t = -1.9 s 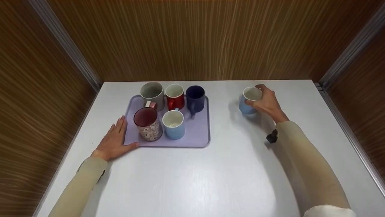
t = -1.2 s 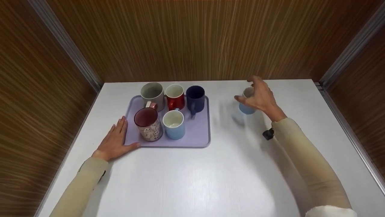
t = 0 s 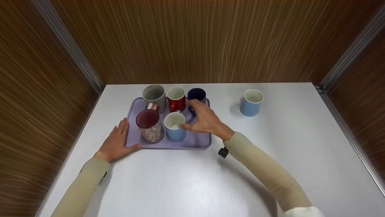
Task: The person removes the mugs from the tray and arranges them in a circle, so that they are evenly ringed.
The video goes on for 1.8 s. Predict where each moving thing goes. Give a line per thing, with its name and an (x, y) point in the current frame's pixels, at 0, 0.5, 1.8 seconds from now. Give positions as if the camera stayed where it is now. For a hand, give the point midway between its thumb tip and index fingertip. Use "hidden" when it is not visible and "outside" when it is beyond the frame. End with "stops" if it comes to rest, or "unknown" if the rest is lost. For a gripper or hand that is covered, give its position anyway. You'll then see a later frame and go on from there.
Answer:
right hand: (186, 114) (177, 121) (178, 117)

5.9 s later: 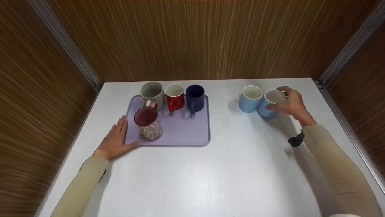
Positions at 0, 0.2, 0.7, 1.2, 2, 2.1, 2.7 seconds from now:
right hand: (275, 97) (274, 99) (272, 100) (272, 100) (273, 98) (274, 94) (247, 87)

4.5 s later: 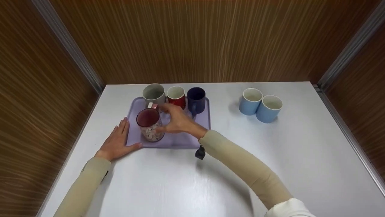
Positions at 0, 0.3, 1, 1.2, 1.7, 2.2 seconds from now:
pink patterned mug: (150, 125) (150, 125) (150, 124) (150, 125) (149, 122) (153, 117)
right hand: (160, 117) (155, 117) (150, 118) (151, 118) (149, 115) (154, 111)

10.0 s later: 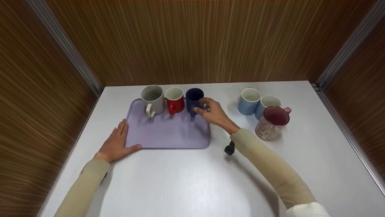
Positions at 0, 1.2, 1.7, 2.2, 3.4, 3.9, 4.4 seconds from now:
navy blue mug: (194, 101) (195, 101) (196, 102) (196, 102) (221, 99) (229, 104) (232, 106)
right hand: (200, 104) (194, 111) (199, 111) (202, 110) (232, 109) (239, 112) (242, 114)

